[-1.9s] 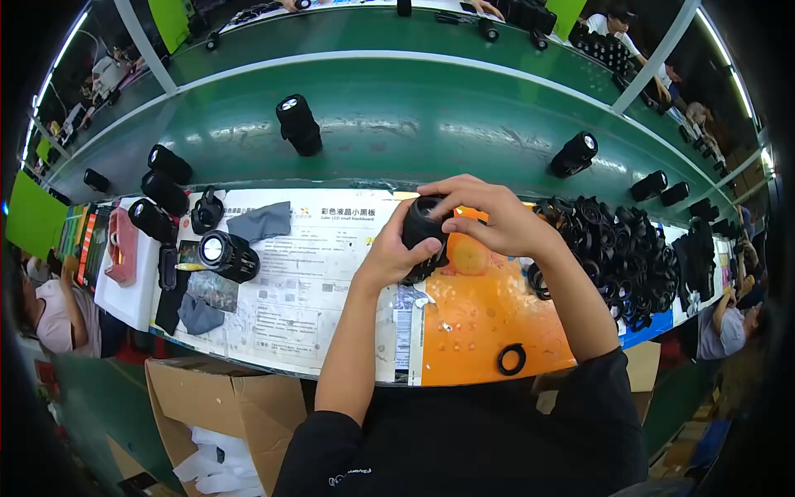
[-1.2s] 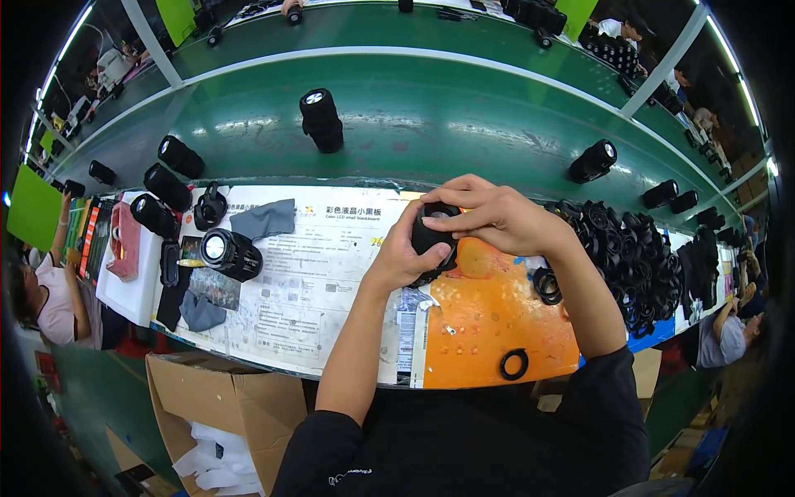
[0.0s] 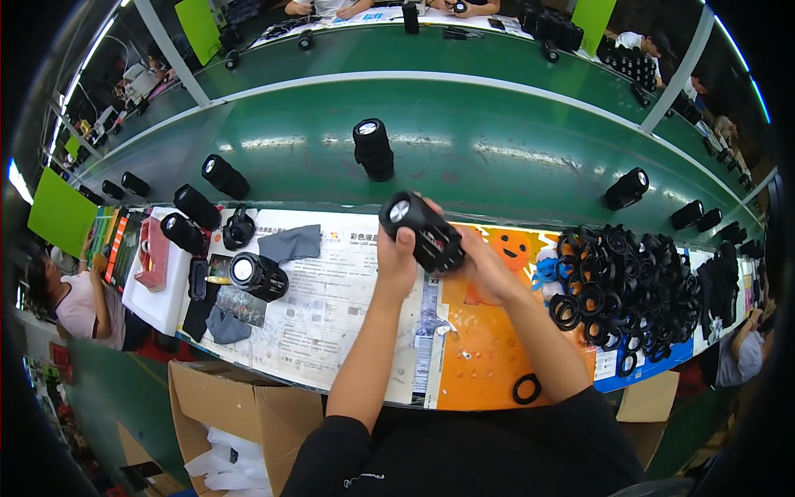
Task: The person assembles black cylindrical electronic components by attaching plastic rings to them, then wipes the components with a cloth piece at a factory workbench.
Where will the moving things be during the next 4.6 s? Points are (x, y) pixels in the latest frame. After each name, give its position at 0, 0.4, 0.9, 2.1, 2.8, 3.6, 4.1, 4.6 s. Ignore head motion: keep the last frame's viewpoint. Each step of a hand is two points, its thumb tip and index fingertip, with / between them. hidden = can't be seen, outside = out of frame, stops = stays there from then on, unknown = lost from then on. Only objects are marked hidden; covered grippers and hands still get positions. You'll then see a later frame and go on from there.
black cylindrical speaker: (421, 232) (509, 144) (605, 194) stops
black cylindrical speaker: (373, 149) (378, 142) (420, 220) (443, 259) (444, 261) (442, 273) (454, 273) (448, 278)
black plastic ring: (527, 389) (527, 389) (527, 389) (527, 389) (527, 389) (517, 297) (487, 237) (454, 242)
left hand: (404, 231)/(417, 197) (402, 141)/(353, 137) (383, 196)/(398, 170) (420, 251)/(432, 223) (410, 234)/(422, 218) (407, 228)/(433, 214) (452, 262)/(453, 232) (461, 267)/(456, 233)
right hand: (462, 225)/(443, 222) (493, 156)/(501, 126) (452, 247)/(447, 215) (431, 308)/(439, 281) (428, 298)/(438, 259) (516, 316)/(521, 296) (496, 243)/(490, 233) (473, 255)/(466, 242)

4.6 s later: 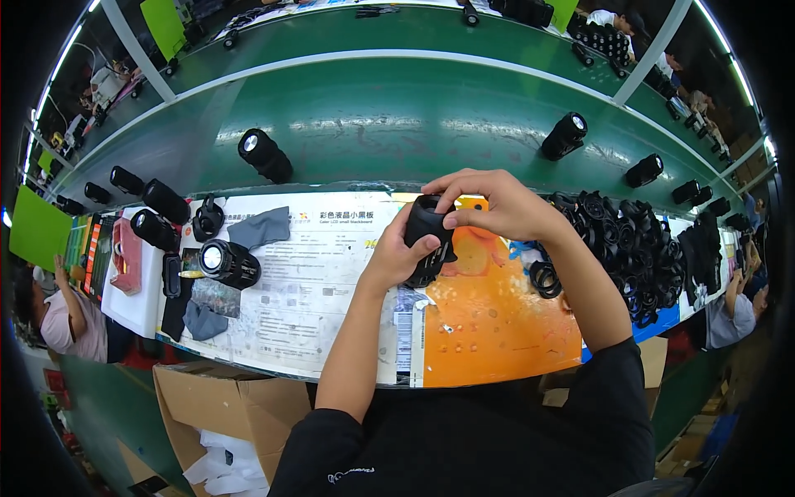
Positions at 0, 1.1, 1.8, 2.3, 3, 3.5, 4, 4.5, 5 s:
black cylindrical speaker: (426, 242) (431, 252) (393, 202) (472, 125) (587, 146) stops
black cylindrical speaker: (265, 155) (265, 155) (265, 155) (311, 148) (395, 218) (381, 226) (391, 230) (420, 235) (434, 241)
left hand: (439, 235)/(432, 204) (448, 243)/(438, 216) (380, 202)/(394, 168) (332, 146)/(298, 135) (388, 207)/(389, 190) (357, 221)/(374, 190) (364, 240)/(389, 206) (361, 233)/(383, 205) (397, 223)/(402, 202)
right hand: (451, 222)/(443, 209) (393, 206)/(393, 203) (434, 208)/(400, 214) (471, 130)/(478, 95) (405, 265)/(415, 226) (393, 276)/(410, 226) (396, 283)/(406, 236) (393, 281)/(401, 241) (584, 189)/(574, 189)

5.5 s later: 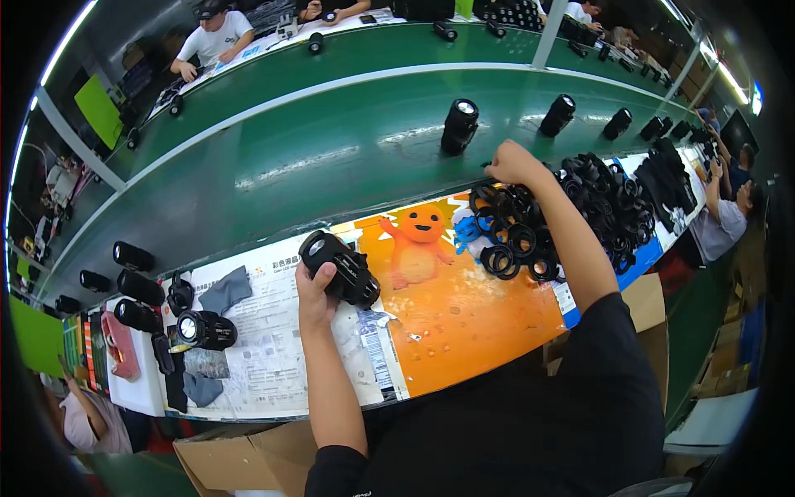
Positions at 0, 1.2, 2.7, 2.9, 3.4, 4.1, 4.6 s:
black cylindrical speaker: (339, 268) (350, 275) (358, 292) (357, 292) (317, 271) (365, 145) (371, 138)
black cylindrical speaker: (206, 331) (206, 331) (206, 331) (206, 331) (206, 331) (207, 330) (301, 265)
black plastic ring: (489, 169) (347, 239) hidden hidden hidden hidden hidden
left hand: (331, 264)/(332, 239) (377, 266)/(359, 232) (377, 269)/(367, 246) (380, 272)/(369, 253) (279, 257)/(322, 232) (225, 335)/(189, 322) (278, 280)/(278, 245)
right hand: (486, 172)/(499, 166) (359, 239)/(353, 234) (305, 272)/(308, 275) (307, 274)/(307, 280) (361, 254)/(351, 251) (373, 132)/(381, 99) (323, 304)/(330, 250)

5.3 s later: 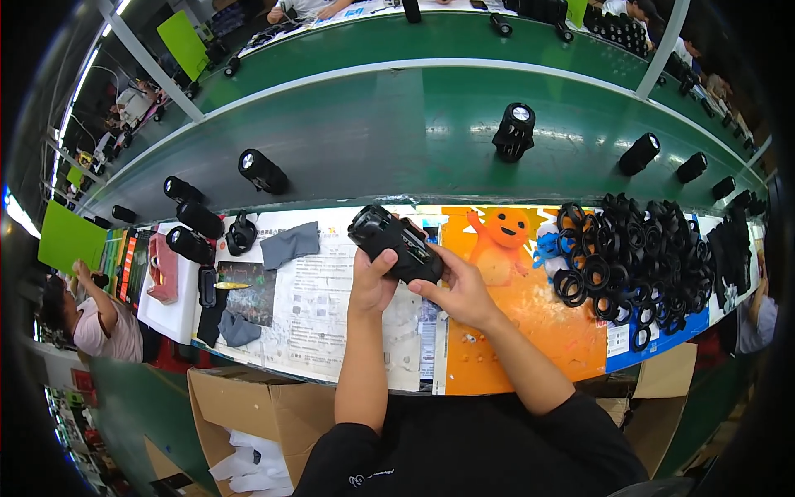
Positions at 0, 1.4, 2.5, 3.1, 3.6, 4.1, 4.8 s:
black cylindrical speaker: (396, 246) (263, 256) (244, 266) stops
black cylindrical speaker: (263, 171) (263, 171) (398, 277) (402, 244) (404, 250) (414, 253) (430, 256)
left hand: (396, 251)/(396, 218) (290, 255)/(253, 252) (382, 243)/(411, 227) (392, 227)/(395, 207) (395, 248)/(409, 221) (416, 253)/(420, 227) (427, 246)/(426, 223)
right hand: (411, 286)/(421, 244) (312, 225)/(311, 174) (401, 264)/(411, 201) (416, 283)/(436, 235) (416, 296)/(428, 250) (422, 295)/(433, 250) (564, 194)/(579, 199)

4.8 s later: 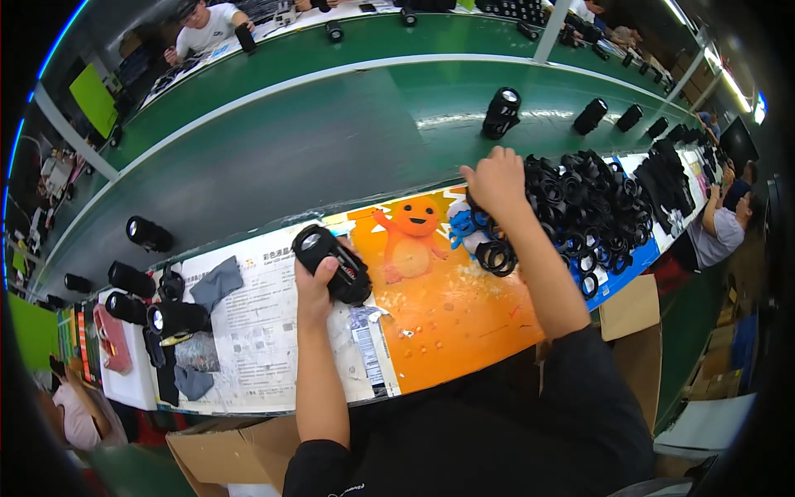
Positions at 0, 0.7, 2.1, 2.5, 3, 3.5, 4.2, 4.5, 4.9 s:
black cylindrical speaker: (333, 265) (334, 269) (320, 283) (348, 296) (344, 305) (301, 305) (322, 143) stops
black cylindrical speaker: (149, 234) (149, 234) (149, 234) (149, 234) (149, 234) (149, 234) (149, 234) (169, 204) (275, 233)
black plastic ring: hidden (384, 230) (335, 241) hidden hidden hidden hidden hidden hidden
left hand: (333, 256)/(330, 234) (336, 254)/(337, 231) (358, 264)/(347, 227) (382, 270)/(375, 253) (396, 275)/(388, 255) (265, 271)/(305, 233) (208, 206)/(173, 215) (223, 196)/(193, 198) (295, 224)/(288, 213)
right hand: (465, 171)/(482, 172) (393, 239)/(390, 234) (363, 256)/(323, 257) (296, 287)/(306, 277) (325, 272)/(319, 277) (362, 242)/(345, 244) (348, 139)/(361, 111) (355, 140)/(364, 102) (330, 270)/(346, 213)

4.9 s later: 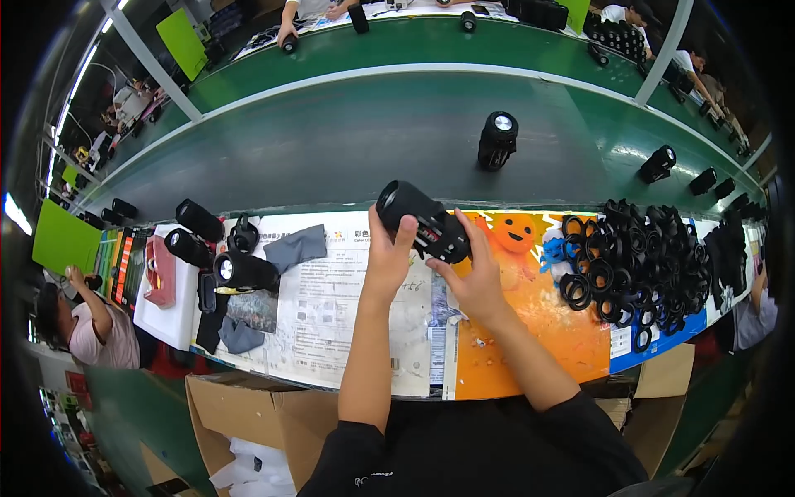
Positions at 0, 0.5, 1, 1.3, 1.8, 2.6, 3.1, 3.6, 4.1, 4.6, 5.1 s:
black cylindrical speaker: (422, 222) (383, 252) (396, 250) (400, 251) (472, 253) (426, 261) (423, 263) (418, 267) (419, 264) (420, 271) (428, 269)
black plastic ring: hidden hidden hidden hidden hidden (496, 237) (438, 213) (429, 226) (433, 228) hidden hidden
left hand: (410, 211)/(398, 197) (371, 238)/(381, 205) (390, 253)/(409, 216) (399, 251)/(410, 218) (393, 241)/(404, 221) (415, 240)/(419, 219) (437, 248)/(431, 218) (442, 252)/(436, 218) (443, 253)/(439, 222) (449, 258)/(436, 226) (451, 260)/(441, 229)
right hand: (428, 264)/(458, 213) (420, 289)/(437, 233) (424, 295)/(434, 244) (425, 293)/(433, 244) (465, 253)/(467, 240) (512, 250)/(506, 240) (460, 212)/(454, 204) (448, 239)/(447, 229) (456, 244)/(419, 237) (387, 232)/(380, 224) (381, 222)/(378, 228)

